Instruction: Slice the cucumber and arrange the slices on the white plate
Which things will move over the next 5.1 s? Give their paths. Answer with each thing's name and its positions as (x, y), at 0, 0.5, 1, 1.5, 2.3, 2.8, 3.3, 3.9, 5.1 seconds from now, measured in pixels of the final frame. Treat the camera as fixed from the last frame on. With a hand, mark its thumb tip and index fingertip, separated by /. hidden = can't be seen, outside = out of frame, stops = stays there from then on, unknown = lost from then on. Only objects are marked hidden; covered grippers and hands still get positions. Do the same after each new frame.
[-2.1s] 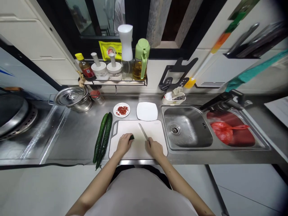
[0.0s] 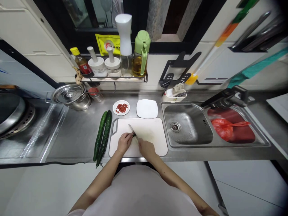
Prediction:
black-handled kitchen knife: (136, 135) (135, 135) (135, 135) (134, 135) (134, 134) (134, 133) (135, 134) (143, 132) (144, 135)
short cucumber piece: (133, 136) (132, 136) (131, 136) (131, 136) (132, 136) (131, 136) (128, 138) stops
thin cucumber slice: hidden hidden hidden hidden hidden hidden hidden (135, 130) (123, 122)
left hand: (131, 136)/(134, 133) (131, 137)/(134, 133) (131, 136)/(133, 134) (131, 136)/(133, 134) (131, 136)/(133, 133) (132, 137)/(133, 133) (130, 138)/(129, 132) (133, 129)/(134, 127) (121, 121)/(122, 120)
right hand: (140, 142)/(140, 142) (140, 143)/(140, 143) (140, 142)/(139, 141) (139, 141)/(138, 140) (139, 140)/(138, 140) (140, 140)/(138, 140) (140, 139)/(139, 139) (146, 135)/(142, 129) (152, 138)/(149, 132)

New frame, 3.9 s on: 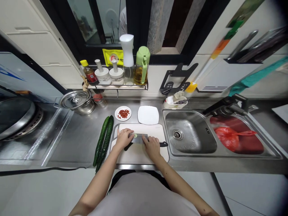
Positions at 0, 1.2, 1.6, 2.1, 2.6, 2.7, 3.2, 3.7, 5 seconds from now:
black-handled kitchen knife: (143, 139) (144, 141) (144, 141) (144, 141) (144, 138) (141, 139) (136, 145) (134, 144) (132, 142)
thin cucumber slice: (135, 136) (124, 127) stops
left hand: (134, 134)/(134, 132) (122, 127)/(123, 126) (122, 127)/(123, 126) (125, 127)/(124, 126) (130, 145)/(130, 141) (129, 145)/(131, 141) (128, 145)/(131, 140) stops
right hand: (146, 142)/(142, 135) (152, 144)/(149, 139) (152, 144)/(149, 139) (151, 145)/(149, 139) (148, 144)/(148, 144) (146, 145)/(146, 146) (140, 149)/(141, 150) (139, 150)/(139, 150) (139, 149)/(136, 149)

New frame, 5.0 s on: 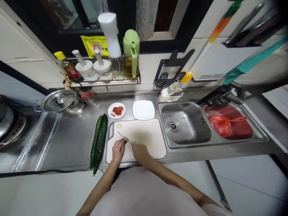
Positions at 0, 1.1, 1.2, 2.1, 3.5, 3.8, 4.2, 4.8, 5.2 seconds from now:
black-handled kitchen knife: (128, 140) (126, 139) (127, 139) (127, 138) (141, 135) (143, 137) (144, 137) (142, 136) (145, 133)
thin cucumber slice: hidden hidden hidden hidden (132, 131) (117, 121) (122, 125) stops
left hand: (123, 143)/(126, 139) (123, 143)/(126, 139) (123, 143)/(126, 139) (123, 142)/(126, 138) (130, 129)/(130, 129) (118, 121)/(117, 122) (121, 124)/(121, 124) (121, 125)/(120, 125) (116, 132)/(117, 130)
right hand: (136, 147)/(133, 147) (134, 145)/(133, 146) (134, 145)/(132, 146) (134, 144)/(132, 144) (146, 137)/(142, 130) (151, 140)/(147, 133) (151, 141)/(148, 134) (150, 140)/(147, 134) (148, 137)/(147, 136)

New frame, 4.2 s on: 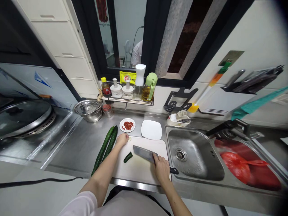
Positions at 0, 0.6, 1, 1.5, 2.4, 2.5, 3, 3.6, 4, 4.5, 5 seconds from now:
black-handled kitchen knife: (148, 155) (147, 154) (150, 152) (138, 157) (133, 157) (133, 156) (132, 155) stops
left hand: (129, 138)/(128, 138) (128, 138)/(128, 138) (124, 144)/(124, 143) (129, 157)/(131, 153) stops
right hand: (156, 161)/(154, 153) (155, 160)/(153, 153) (153, 156)/(152, 155) (141, 161)/(142, 162) (139, 166)/(137, 166) (139, 166)/(137, 166) (139, 164)/(137, 165) (138, 162)/(136, 163) (138, 162)/(136, 163) stops

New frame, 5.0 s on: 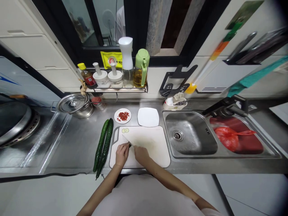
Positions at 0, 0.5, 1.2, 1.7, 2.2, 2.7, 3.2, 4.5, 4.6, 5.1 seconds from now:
black-handled kitchen knife: (131, 144) (138, 141) (147, 145) (148, 148) (149, 147) (148, 147) (148, 146) (134, 149) stops
thin cucumber slice: hidden hidden (138, 142) (139, 141) (130, 132) stops
left hand: (128, 147)/(130, 144) (127, 146)/(127, 142) (133, 142)/(134, 138) (137, 139)/(137, 139) (128, 130)/(129, 131) (127, 129)/(127, 127) (122, 128)/(123, 127) (127, 147)/(130, 144) stops
right hand: (137, 150)/(135, 150) (144, 144)/(143, 143) (152, 148)/(147, 141) (154, 150)/(149, 143) (158, 151)/(153, 144) (157, 151)/(153, 144) (157, 151)/(153, 144) (139, 155)/(140, 155) stops

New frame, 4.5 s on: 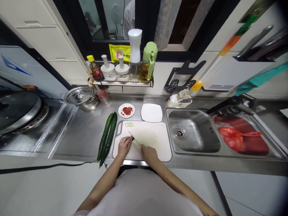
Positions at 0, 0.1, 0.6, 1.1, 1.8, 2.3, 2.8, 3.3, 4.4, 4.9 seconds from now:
black-handled kitchen knife: (137, 142) (137, 142) (136, 141) (135, 140) (135, 139) (136, 140) (136, 139) (135, 138) (147, 142) (151, 144)
left hand: (131, 140)/(133, 137) (131, 140)/(133, 138) (130, 140)/(132, 138) (130, 140)/(133, 138) (130, 140)/(133, 138) (130, 140)/(133, 138) (130, 140)/(133, 138) (130, 140)/(133, 137) (139, 138)/(140, 136) (140, 133)/(140, 133)
right hand: (142, 148)/(142, 148) (142, 148)/(142, 149) (143, 149)/(141, 148) (141, 148)/(140, 147) (141, 147)/(139, 147) (141, 147)/(140, 147) (141, 146)/(139, 146) (141, 144)/(139, 144) (153, 144)/(147, 137) (159, 147)/(153, 140)

